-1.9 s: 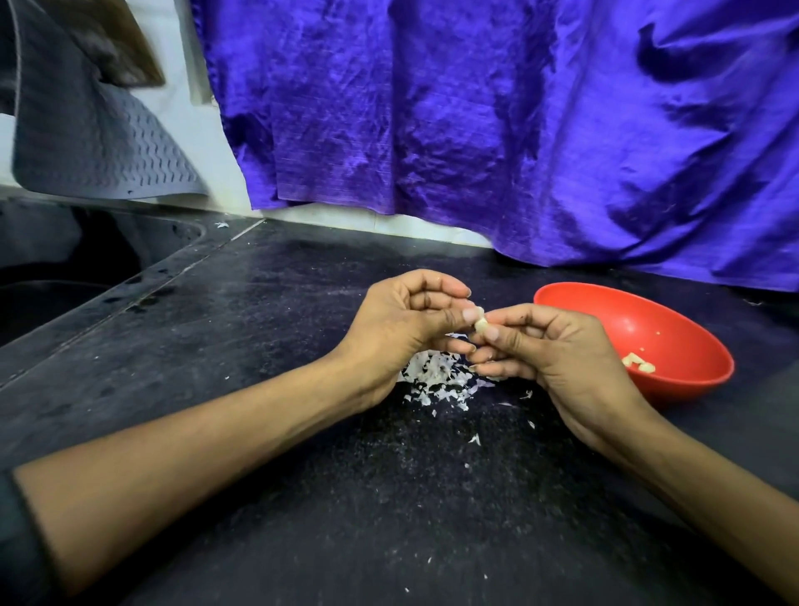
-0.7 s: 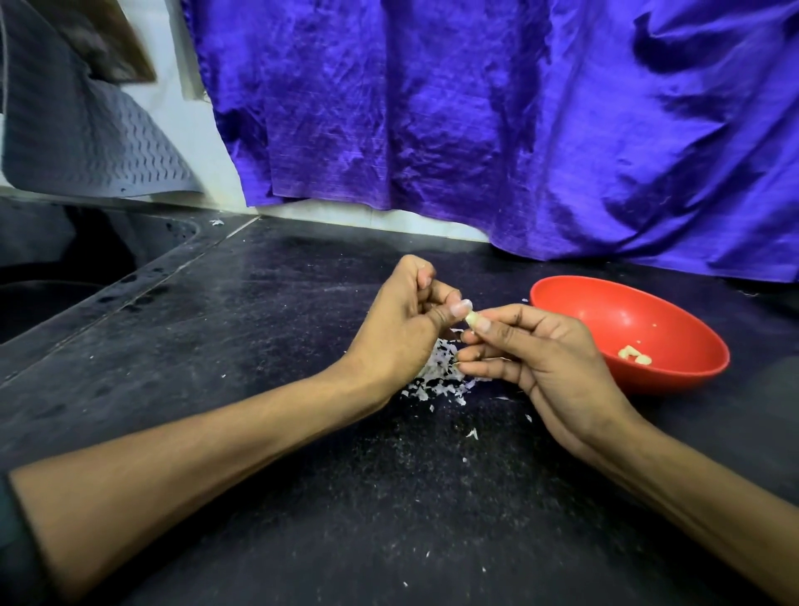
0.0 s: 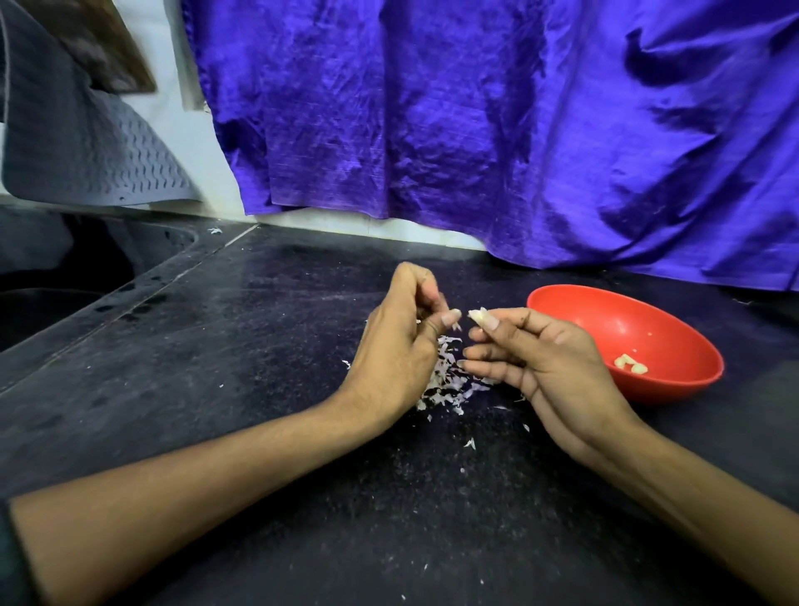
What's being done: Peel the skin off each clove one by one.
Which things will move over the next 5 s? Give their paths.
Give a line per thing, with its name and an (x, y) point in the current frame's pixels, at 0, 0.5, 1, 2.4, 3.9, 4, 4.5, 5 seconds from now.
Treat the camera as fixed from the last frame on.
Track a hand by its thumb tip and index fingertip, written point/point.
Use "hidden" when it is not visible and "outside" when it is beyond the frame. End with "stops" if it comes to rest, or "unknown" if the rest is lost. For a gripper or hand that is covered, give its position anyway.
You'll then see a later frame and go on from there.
small garlic clove: (478, 316) (475, 318) (472, 327) (471, 324) (471, 340) (470, 337) (469, 330) (480, 328)
left hand: (455, 311)/(440, 298) (475, 322)/(449, 282) (477, 324)/(445, 275) (461, 313)/(450, 297) (462, 337)/(415, 300) (458, 337)/(416, 301) (453, 323)/(428, 300) (460, 323)/(440, 307)
right hand: (485, 320)/(472, 319) (484, 316)/(460, 324) (475, 326)/(454, 339) (480, 331)/(472, 320) (475, 345)/(467, 330) (474, 343)/(467, 326) (475, 333)/(468, 321) (479, 331)/(477, 327)

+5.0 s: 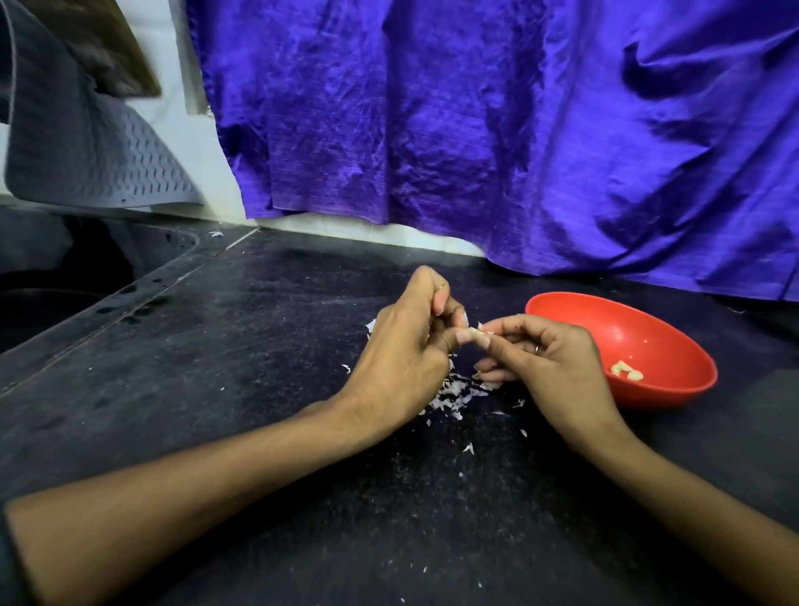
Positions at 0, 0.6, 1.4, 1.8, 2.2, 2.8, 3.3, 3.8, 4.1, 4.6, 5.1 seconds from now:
small garlic clove: (479, 335) (471, 342) (469, 342) (466, 346) (465, 348) (469, 348) (481, 335) (477, 330) (477, 335) (474, 341) (479, 330)
left hand: (459, 330)/(441, 314) (468, 331)/(454, 309) (471, 330)/(431, 302) (467, 335)/(427, 311) (461, 338)/(433, 329) (446, 316)/(429, 307) (452, 325)/(465, 335) (473, 326)/(474, 330) (480, 332)/(475, 335) (471, 331)/(466, 341) (475, 325)/(466, 334)
right hand: (478, 338)/(476, 334) (467, 345)/(472, 337) (469, 353)/(468, 340) (465, 357)/(465, 344) (462, 357)/(462, 345) (464, 356)/(467, 347) (475, 338)/(481, 330) (475, 347)/(476, 330) (473, 348)/(471, 333) (471, 354)/(467, 340) (473, 351)/(474, 334)

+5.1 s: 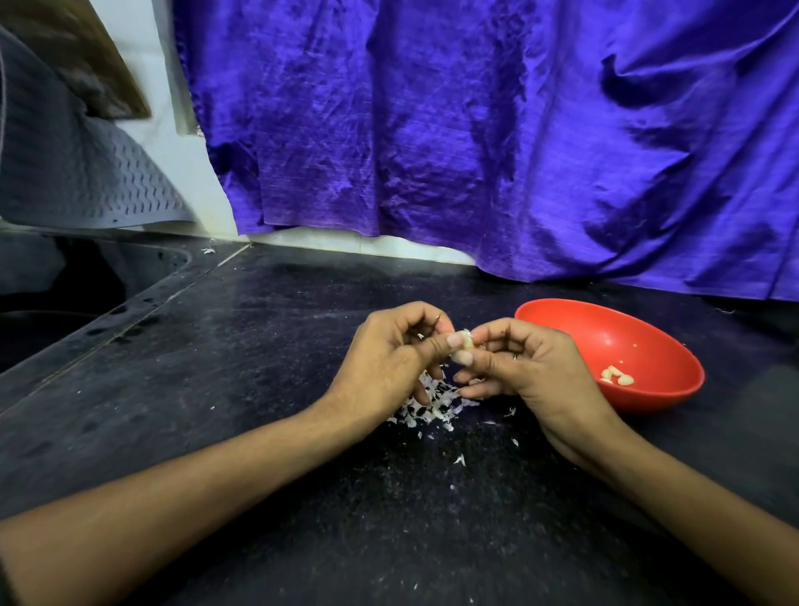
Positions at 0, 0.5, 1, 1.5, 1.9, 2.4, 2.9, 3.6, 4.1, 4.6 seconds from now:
small garlic clove: (466, 341) (469, 332) (473, 329) (468, 334) (469, 335) (471, 333) (463, 344) (460, 346) (462, 352) (462, 359)
left hand: (462, 336)/(454, 345) (445, 336)/(461, 330) (466, 339)/(470, 333) (460, 332)/(467, 333) (456, 321)/(459, 323) (455, 341)/(452, 337) (452, 345)/(465, 340) (456, 343)/(468, 343) (457, 348)/(470, 354) (451, 352)/(466, 364)
right hand: (460, 362)/(462, 345) (475, 344)/(465, 329) (478, 334)/(472, 332) (473, 344)/(473, 344) (473, 342)/(464, 339) (474, 341)/(454, 327) (467, 345)/(458, 337) (464, 362)/(454, 337) (459, 364)/(455, 336) (455, 365)/(454, 340)

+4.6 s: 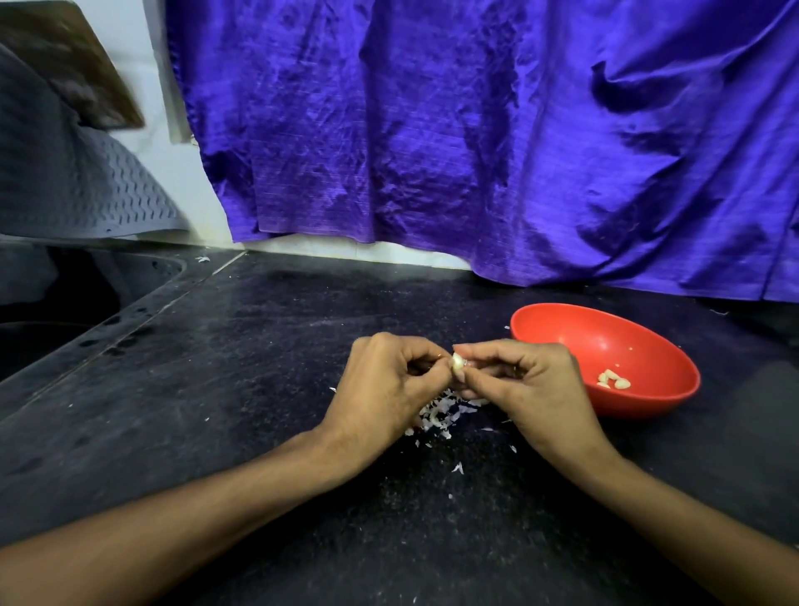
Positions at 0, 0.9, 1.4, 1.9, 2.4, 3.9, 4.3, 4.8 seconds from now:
small garlic clove: (458, 366) (459, 342) (458, 348) (456, 352) (459, 345) (458, 343) (458, 336) (464, 340)
left hand: (448, 359)/(463, 370) (450, 353)/(456, 349) (467, 353)/(452, 339) (444, 346)/(447, 341) (449, 344)/(445, 339) (464, 352)/(459, 327) (458, 337)/(459, 342) (452, 337)/(450, 357)
right hand: (452, 372)/(451, 347) (468, 350)/(449, 341) (463, 354)/(448, 344) (463, 359)/(445, 350) (470, 353)/(449, 346) (468, 348)/(449, 351) (476, 338)/(460, 323) (471, 350)/(456, 337)

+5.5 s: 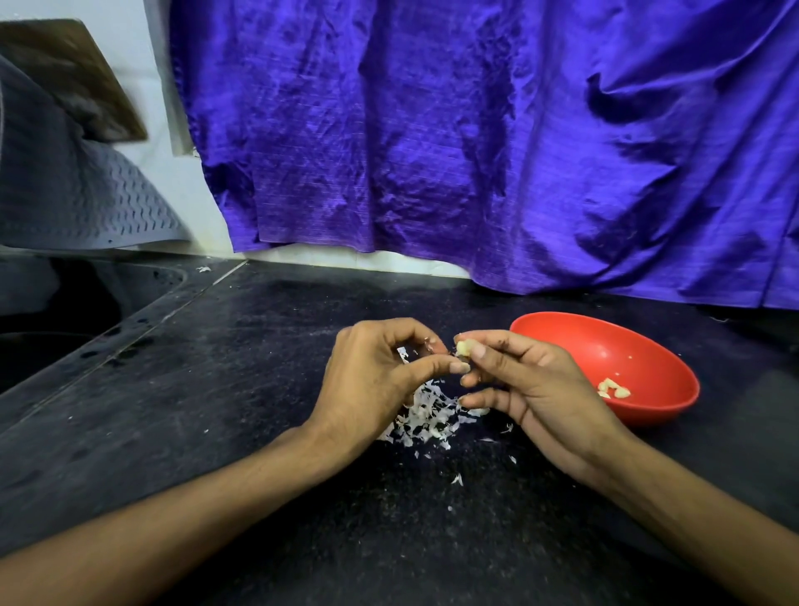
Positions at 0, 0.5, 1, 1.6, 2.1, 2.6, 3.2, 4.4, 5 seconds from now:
left hand: (467, 364)/(449, 358) (460, 351)/(452, 348) (456, 354)/(453, 350) (457, 359)/(453, 354) (467, 362)/(468, 352) (447, 347)/(451, 331) (454, 350)/(456, 351) (463, 357)/(467, 339) (460, 352)/(451, 346)
right hand: (472, 353)/(454, 346) (468, 354)/(448, 355) (466, 362)/(446, 364) (465, 359)/(441, 363) (470, 343)/(452, 349) (477, 342)/(458, 337) (470, 348)/(451, 344) (466, 352)/(450, 358) (461, 355)/(442, 366)

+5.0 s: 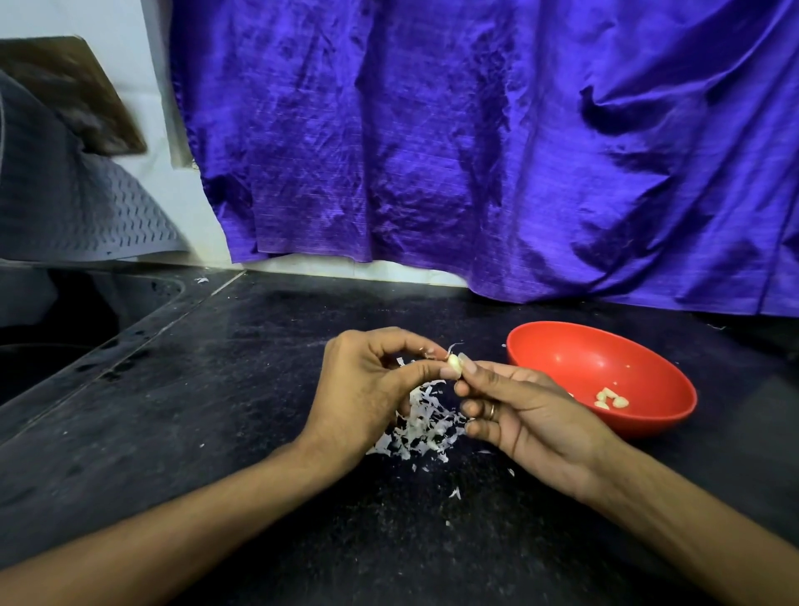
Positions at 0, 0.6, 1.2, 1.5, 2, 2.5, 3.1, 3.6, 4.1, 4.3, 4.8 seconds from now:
small garlic clove: (454, 365) (459, 362) (468, 354) (453, 369) (449, 390) (450, 369) (447, 366) (448, 365) (453, 366) (459, 371) (447, 355)
left hand: (456, 365)/(448, 358) (456, 366)/(447, 365) (447, 360)/(435, 356) (419, 347)/(424, 336) (453, 374)/(436, 353) (447, 376)/(428, 342) (441, 367)/(412, 334) (441, 370)/(406, 336) (446, 368)/(407, 337) (449, 374)/(414, 339) (438, 361)/(408, 329)
right hand: (458, 368)/(438, 378) (461, 370)/(442, 374) (471, 358)/(451, 356) (460, 381)/(447, 370) (448, 393)/(450, 387) (462, 374)/(453, 365) (461, 375)/(450, 367) (464, 371)/(450, 366) (468, 367)/(456, 367) (472, 362)/(461, 359) (468, 362)/(461, 362)

